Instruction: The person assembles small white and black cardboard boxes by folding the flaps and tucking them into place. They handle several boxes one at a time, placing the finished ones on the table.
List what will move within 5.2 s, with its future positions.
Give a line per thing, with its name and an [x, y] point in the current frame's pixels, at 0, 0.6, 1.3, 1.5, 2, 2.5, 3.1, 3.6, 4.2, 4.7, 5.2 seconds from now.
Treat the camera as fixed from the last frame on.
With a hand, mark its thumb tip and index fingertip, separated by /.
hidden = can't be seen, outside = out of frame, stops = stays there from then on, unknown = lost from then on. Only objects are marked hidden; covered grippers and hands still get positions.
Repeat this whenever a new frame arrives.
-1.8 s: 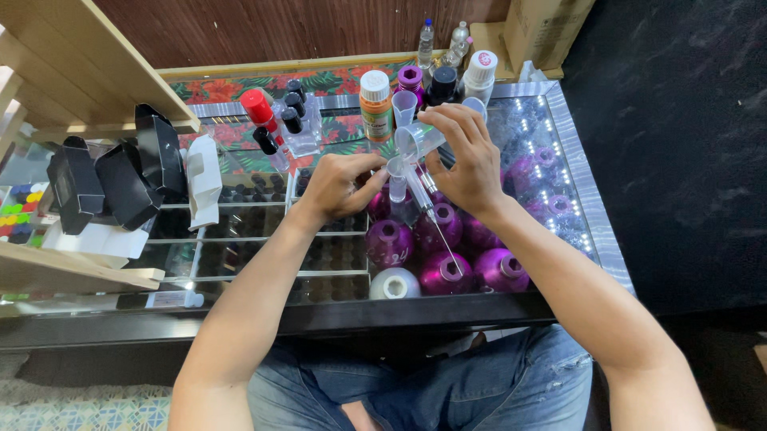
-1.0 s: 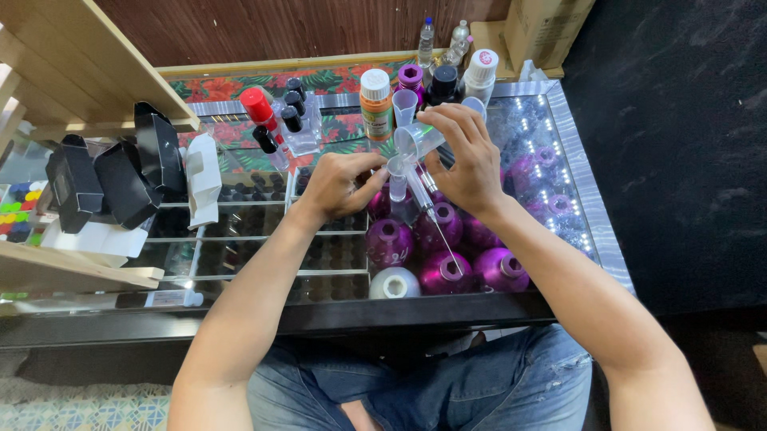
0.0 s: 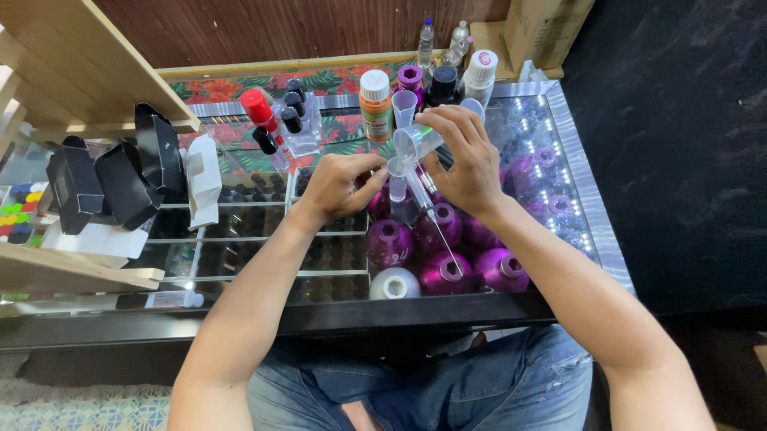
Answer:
large clear measuring cup: [431, 134] [431, 135] [431, 135] [429, 136] [452, 111] [427, 123] [408, 140] [387, 139] stops
small clear funnel: [398, 168] [398, 168] [398, 168] [398, 168] [398, 168] [398, 168] [398, 168] [398, 168] [393, 172] [409, 143] [385, 141]
left hand: [387, 169]/[392, 168] [386, 170]/[390, 168] [386, 169]/[390, 170] [387, 169]/[389, 169] [387, 173]/[391, 169] [402, 194]/[382, 185] [397, 197]/[375, 191] [399, 198]/[383, 188] [399, 198]/[380, 190] [395, 197]/[390, 183] [397, 198]/[391, 182]
right hand: [433, 147]/[418, 116] [432, 146]/[417, 118] [432, 146]/[417, 117] [431, 146]/[417, 116] [444, 124]/[455, 88] [420, 141]/[433, 102] [402, 157]/[417, 112] [404, 160]/[410, 114] [399, 177]/[396, 175] [420, 152]/[415, 153] [415, 148]/[412, 124]

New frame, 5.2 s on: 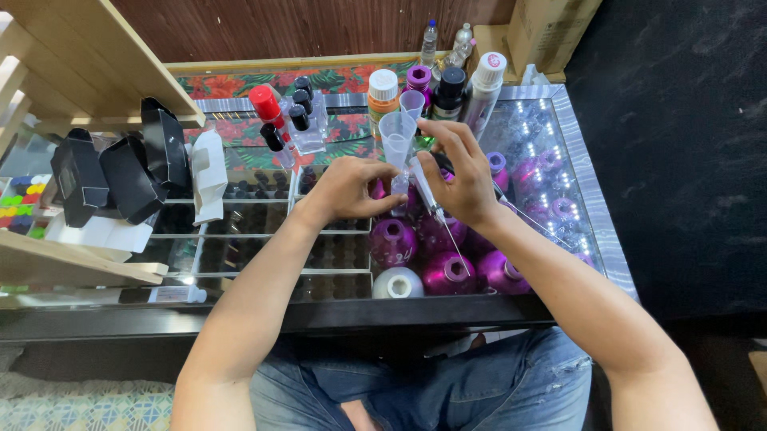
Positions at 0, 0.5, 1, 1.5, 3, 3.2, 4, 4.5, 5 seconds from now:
small clear glass perfume bottle: [399, 193] [399, 193] [396, 183] [393, 179] [394, 183] [392, 185] [388, 189] [384, 184] [385, 184]
silver spray pump: hidden hidden hidden [440, 156] [410, 166] [403, 173] [409, 180] [410, 174] [410, 170]
right hand: [423, 148]/[421, 124] [445, 152]/[436, 151] [431, 177]/[438, 170] [443, 156]/[435, 151] [411, 172]/[405, 158] [403, 176]/[391, 164] [406, 171]/[431, 182] [407, 185]/[409, 167] [408, 186]/[404, 155]

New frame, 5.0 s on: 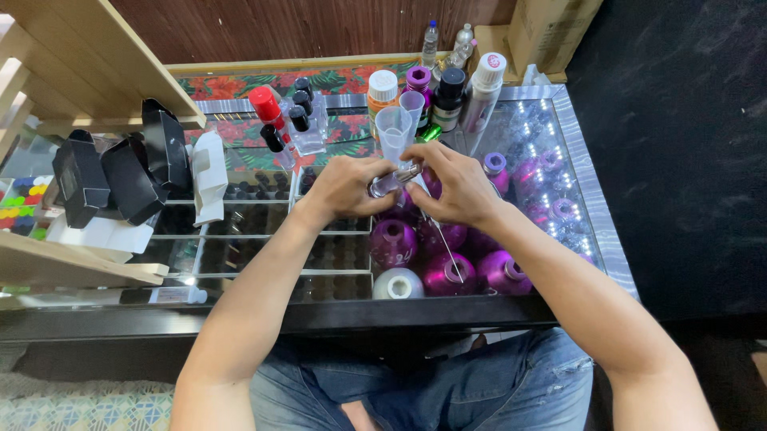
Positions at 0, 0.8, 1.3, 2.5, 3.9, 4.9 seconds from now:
shiny green cap: [430, 135] [430, 135] [430, 135] [430, 135] [421, 152] [425, 154]
right hand: [408, 187]/[404, 156] [402, 179]/[419, 172] [405, 176]/[413, 168] [461, 120]/[452, 146] [429, 166]/[425, 144] [423, 173]/[418, 142]

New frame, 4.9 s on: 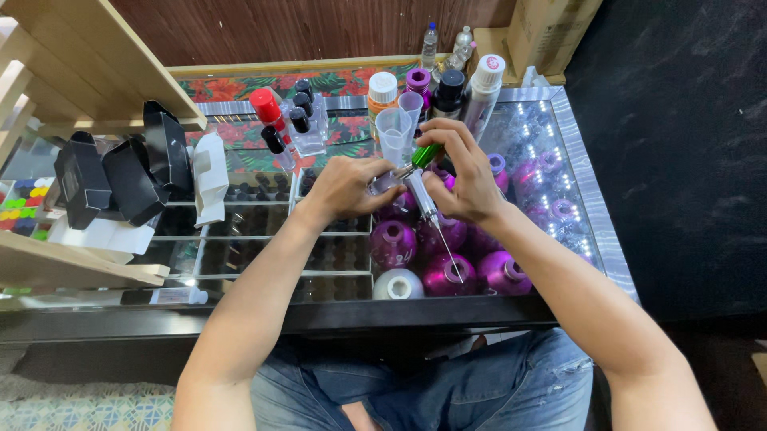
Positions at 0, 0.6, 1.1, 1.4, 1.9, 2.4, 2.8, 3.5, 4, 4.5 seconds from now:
large clear measuring cup: [393, 135] [393, 135] [393, 135] [393, 135] [393, 135] [393, 135] [393, 135] [393, 140] [408, 134] [509, 101]
small clear funnel: [393, 140] [393, 140] [393, 140] [393, 140] [393, 140] [393, 140] [393, 140] [393, 141] [408, 136] hidden
small clear glass perfume bottle: [385, 182] [385, 182] [384, 185] [383, 185] [380, 186] [318, 163] [315, 166] [310, 170] stops
shiny green cap: [425, 154] [412, 167] [409, 172] [407, 173] [399, 174] [318, 148] [305, 142] [300, 150] stops
left hand: [400, 188]/[393, 175] [402, 188]/[394, 174] [401, 191]/[397, 175] [402, 191]/[396, 175] [395, 199]/[378, 183] [333, 179]/[303, 170] [315, 179]/[302, 174] [398, 173]/[384, 158] [402, 177]/[389, 165] [479, 153]/[478, 134]
right hand: [423, 173]/[418, 143] [416, 173]/[408, 149] [413, 181]/[416, 161] [413, 180]/[412, 157] [396, 190]/[398, 160] [327, 158]/[307, 128] [307, 154]/[291, 118] [391, 157]/[405, 110] [397, 157]/[421, 95] [495, 124]/[541, 57]

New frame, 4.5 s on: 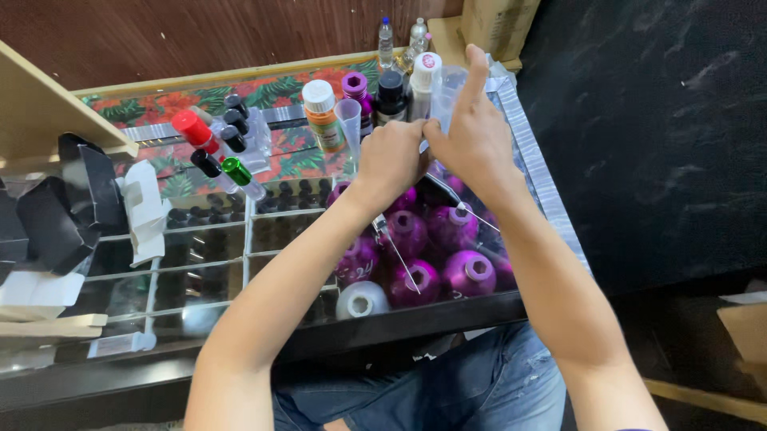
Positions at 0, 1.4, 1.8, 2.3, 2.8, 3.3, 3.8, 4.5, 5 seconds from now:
large clear measuring cup: [446, 98] [459, 84] stops
black handheld mixer: [441, 189] [455, 158] [453, 144] [457, 149] [457, 149] [454, 148] [443, 149] [459, 151] [459, 151]
clear syringe with long needle: [379, 221] [379, 221] [379, 221] [397, 186] [458, 129] hidden hidden [450, 137] [450, 137]
left hand: [427, 152]/[424, 133] [413, 174]/[401, 173] [409, 182]/[399, 180] [395, 154]/[400, 150] [440, 202]/[438, 176] [449, 223]/[448, 179] [425, 215]/[417, 194] [324, 208]/[320, 193] [370, 172]/[354, 148]
right hand: [436, 123]/[471, 50] [449, 164]/[463, 145] [459, 151]/[468, 133] [394, 198]/[414, 172] [475, 140]/[486, 134] [472, 136]/[476, 132] [450, 126]/[464, 125] [351, 182]/[343, 155] [370, 164]/[383, 131]

